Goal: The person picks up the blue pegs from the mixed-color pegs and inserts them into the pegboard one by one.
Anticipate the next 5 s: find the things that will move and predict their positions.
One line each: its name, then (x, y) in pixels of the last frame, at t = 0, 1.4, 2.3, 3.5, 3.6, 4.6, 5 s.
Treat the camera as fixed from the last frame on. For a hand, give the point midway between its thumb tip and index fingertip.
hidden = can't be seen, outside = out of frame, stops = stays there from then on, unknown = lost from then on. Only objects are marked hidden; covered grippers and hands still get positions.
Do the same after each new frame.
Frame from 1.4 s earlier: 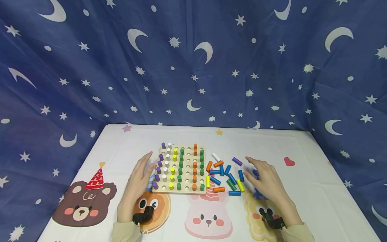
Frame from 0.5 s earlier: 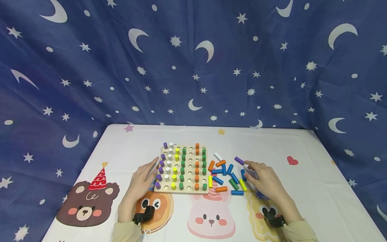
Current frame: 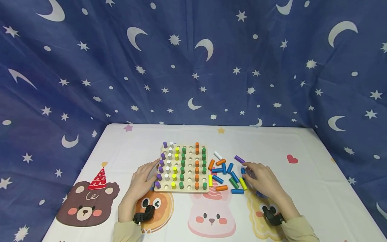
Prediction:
blue wooden peg: (244, 173) (244, 172) (238, 166) (215, 154) (213, 153) (199, 143) (194, 145)
right hand: (242, 170) (242, 173) (235, 166) (214, 154) (212, 153) (197, 145) (193, 144)

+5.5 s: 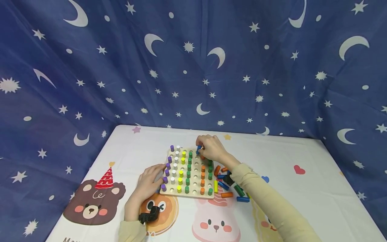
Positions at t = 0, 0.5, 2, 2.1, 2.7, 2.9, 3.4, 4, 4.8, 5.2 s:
right hand: (197, 148) (198, 147) (202, 147) (204, 147) (214, 150) (217, 152) (227, 161) (235, 173) (236, 180) (236, 181)

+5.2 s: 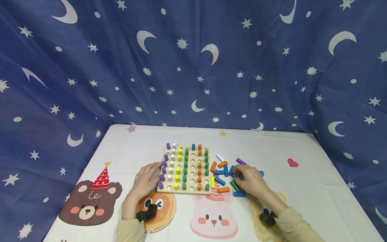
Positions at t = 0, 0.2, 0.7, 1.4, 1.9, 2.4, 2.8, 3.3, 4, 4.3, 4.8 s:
blue wooden peg: (234, 176) (234, 176) (234, 176) (232, 172) (230, 168) (224, 164) (215, 161) (207, 156) (198, 154) (196, 154) (194, 151)
right hand: (232, 176) (232, 177) (232, 176) (231, 172) (229, 170) (222, 165) (214, 161) (205, 155) (196, 153) (195, 152) (193, 150)

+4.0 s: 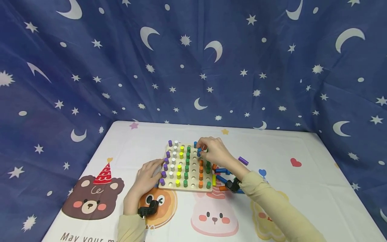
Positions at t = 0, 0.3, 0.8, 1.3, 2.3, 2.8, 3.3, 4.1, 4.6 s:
right hand: (198, 151) (197, 150) (196, 147) (195, 148) (195, 149) (195, 149) (201, 146) (212, 150) (220, 155)

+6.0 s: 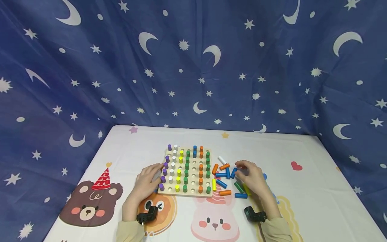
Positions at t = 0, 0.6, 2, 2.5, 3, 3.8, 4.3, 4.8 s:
blue wooden peg: (233, 173) (233, 173) (234, 172) (234, 172) (234, 172) (235, 171) (232, 165) (224, 162)
right hand: (234, 168) (235, 170) (233, 171) (232, 172) (230, 171) (233, 170) (230, 165) (222, 162)

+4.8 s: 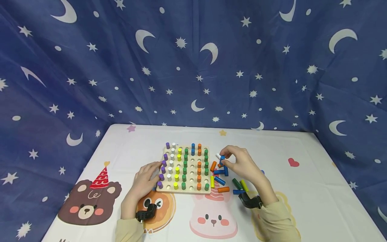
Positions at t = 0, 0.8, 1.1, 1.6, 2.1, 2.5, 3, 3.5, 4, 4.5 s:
blue wooden peg: (222, 159) (207, 156) (201, 155) (194, 155) (195, 156) stops
right hand: (220, 159) (205, 156) (199, 155) (193, 154) stops

